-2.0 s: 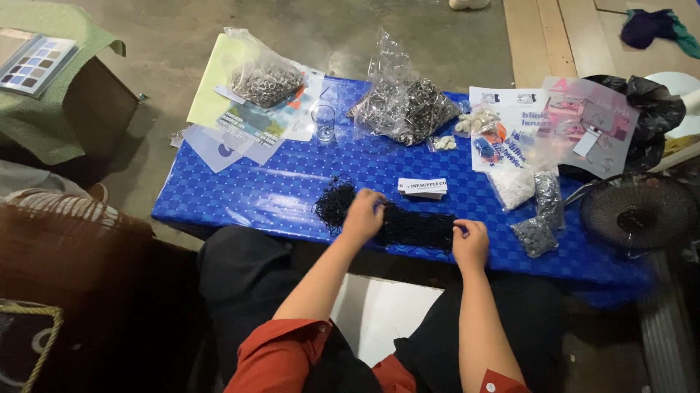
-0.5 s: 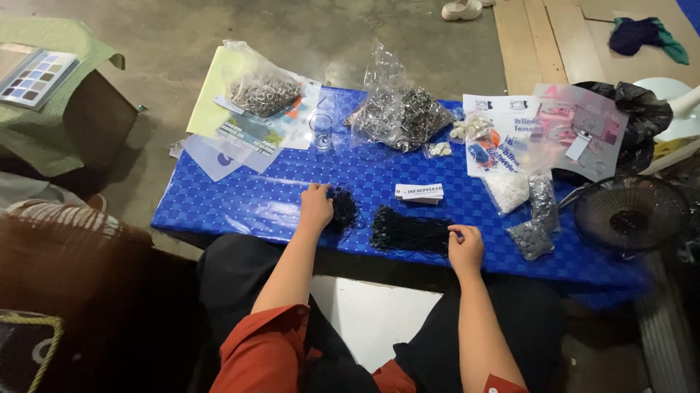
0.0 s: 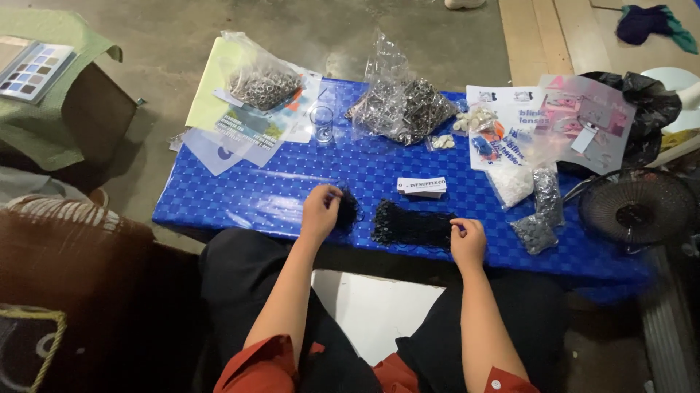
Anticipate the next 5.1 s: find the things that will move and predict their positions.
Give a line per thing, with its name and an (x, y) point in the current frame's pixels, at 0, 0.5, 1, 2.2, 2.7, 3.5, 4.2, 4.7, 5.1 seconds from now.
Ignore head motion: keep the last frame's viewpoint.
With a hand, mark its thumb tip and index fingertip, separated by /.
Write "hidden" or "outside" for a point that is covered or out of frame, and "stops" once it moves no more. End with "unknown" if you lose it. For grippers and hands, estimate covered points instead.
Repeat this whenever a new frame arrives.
thin black tag string: hidden hidden (343, 201) (406, 212) (408, 219) hidden hidden hidden hidden
left hand: (337, 199)/(340, 195) (335, 212)/(336, 205) (339, 204)/(341, 199) (386, 207)/(391, 204) (378, 215)/(380, 213) (364, 195)/(368, 192) (342, 212)/(335, 210) (325, 209)/(328, 199) (331, 194)/(333, 184)
right hand: (455, 229)/(450, 224) (455, 229)/(451, 225) (455, 229)/(451, 225) (425, 228)/(423, 214) (439, 224)/(435, 228) (460, 221)/(458, 219) stops

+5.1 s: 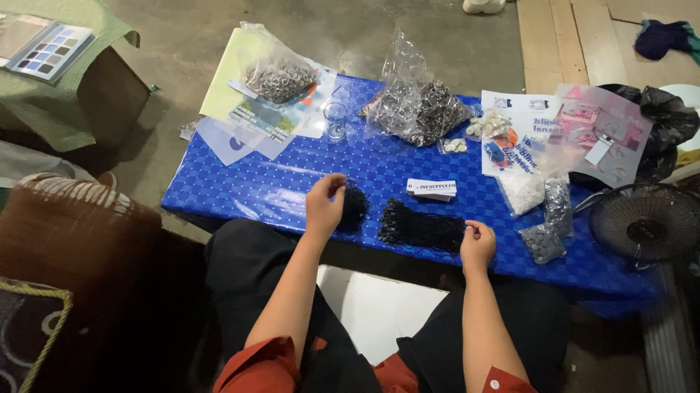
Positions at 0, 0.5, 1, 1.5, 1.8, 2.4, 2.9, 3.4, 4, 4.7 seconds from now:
thin black tag string: (348, 188) (354, 173) (379, 198) (404, 241) (423, 233) (427, 213) hidden hidden hidden hidden
thin black tag string: hidden hidden hidden hidden hidden hidden hidden hidden (366, 165) (419, 214)
left hand: (343, 189)/(345, 179) (346, 168)/(356, 154) (374, 193)/(380, 186) (394, 243)/(403, 238) (396, 237)/(397, 234) (392, 209)/(396, 206) (349, 177)/(354, 171) (353, 182)/(352, 182) (358, 156)/(367, 151) (393, 207)/(395, 203)
right hand: (469, 230)/(466, 225) (469, 231)/(465, 225) (449, 224)/(445, 220) (405, 241)/(404, 246) (452, 225)/(451, 229) (459, 223)/(463, 225) (465, 224)/(465, 222) (465, 226)/(465, 223) (466, 225)/(463, 223) (447, 223)/(441, 225)

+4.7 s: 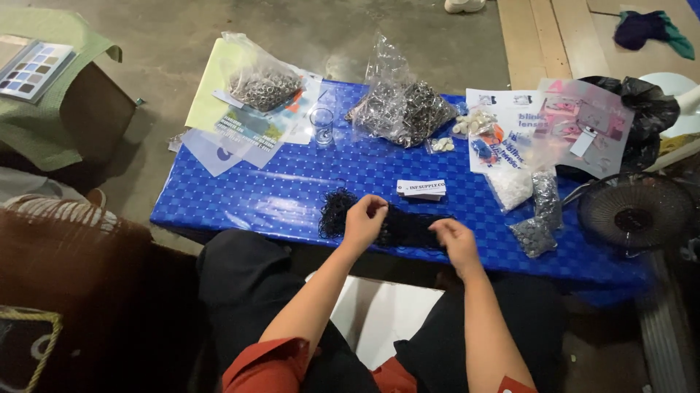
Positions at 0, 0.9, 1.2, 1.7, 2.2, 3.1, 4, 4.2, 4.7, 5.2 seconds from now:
thin black tag string: hidden hidden hidden (345, 190) (387, 192) (419, 216) hidden hidden hidden hidden
thin black tag string: hidden hidden hidden hidden hidden hidden (393, 203) (414, 207) (425, 217) (419, 217)
left hand: (383, 210)/(385, 206) (355, 197)/(352, 189) (352, 202)/(349, 198) (344, 181)/(342, 180) (383, 187)/(387, 179) (382, 212)/(384, 210) (393, 200)/(393, 198) (403, 200)/(403, 199) (408, 213)/(407, 210) (382, 217)/(387, 211)
right hand: (437, 224)/(432, 226) (454, 225)/(453, 222) (454, 227)/(453, 225) (457, 227)/(455, 224) (442, 226)/(443, 213) (452, 226)/(453, 226) (461, 224)/(457, 223) (448, 221)/(446, 215) (442, 222)/(439, 223) (454, 224)/(453, 227)

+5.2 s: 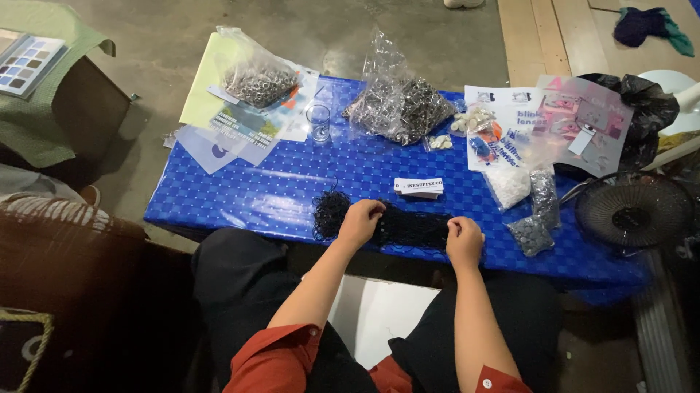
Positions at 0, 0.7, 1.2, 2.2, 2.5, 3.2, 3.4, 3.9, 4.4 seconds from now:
thin black tag string: hidden hidden hidden (367, 228) (364, 225) (369, 216) (356, 216) (379, 201) (395, 220)
left hand: (379, 215)/(384, 209) (315, 215)/(319, 211) (321, 212)/(321, 208) (353, 240)/(360, 223) (330, 227)/(340, 216) (320, 218)/(327, 202) (345, 227)/(350, 213) (338, 218)/(345, 204) (390, 216)/(390, 213)
right hand: (451, 222)/(450, 224) (452, 224)/(451, 221) (453, 224)/(450, 222) (379, 235)/(376, 230) (393, 231)/(386, 230) (404, 217)/(396, 215) (373, 217)/(365, 216) (398, 195)/(388, 197) (400, 222)/(398, 227)

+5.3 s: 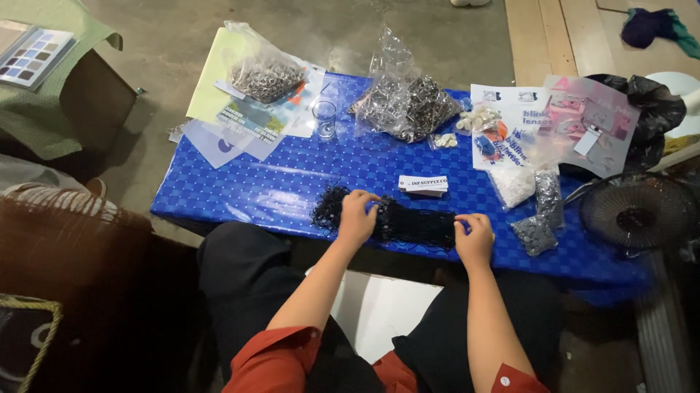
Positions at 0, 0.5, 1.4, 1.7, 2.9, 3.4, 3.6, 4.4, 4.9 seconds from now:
thin black tag string: hidden hidden (352, 180) (360, 173) (418, 211) hidden hidden hidden hidden
left hand: (374, 207)/(379, 201) (331, 222)/(336, 218) (346, 170)/(347, 165) (336, 163)/(337, 163) (378, 207)/(379, 202) (340, 208)/(340, 201) (337, 199)/(339, 192) (335, 207)/(341, 204) (345, 183)/(345, 175)
right hand: (458, 223)/(457, 220) (456, 225)/(453, 221) (360, 189)/(358, 186) (382, 183)/(379, 179) (457, 226)/(455, 221) (453, 223)/(449, 220) (457, 224)/(453, 221) stops

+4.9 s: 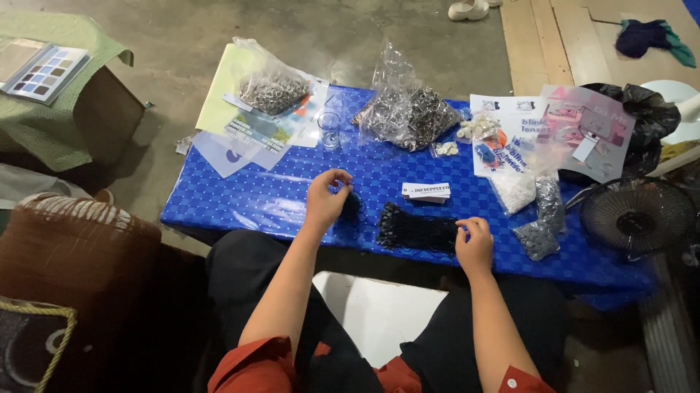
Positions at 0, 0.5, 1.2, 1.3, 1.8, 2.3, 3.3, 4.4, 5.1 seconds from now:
thin black tag string: (351, 192) (355, 193) (351, 186) (351, 183) (412, 214) (420, 220) hidden hidden hidden
thin black tag string: hidden hidden hidden hidden hidden hidden hidden (349, 181) (367, 179)
left hand: (350, 188)/(350, 181) (354, 185)/(352, 174) (347, 178)/(352, 170) (345, 174)/(352, 167) (398, 211)/(405, 208) (393, 214)/(396, 210) (351, 219)/(350, 206) (338, 175)/(350, 166) (361, 173)/(370, 165)
right hand: (462, 228)/(456, 225) (461, 230)/(455, 227) (454, 228)/(446, 227) (454, 229)/(446, 228) (422, 226)/(425, 203) (441, 230)/(440, 235) (460, 233)/(460, 232) (461, 233)/(459, 231) (461, 228)/(457, 222)

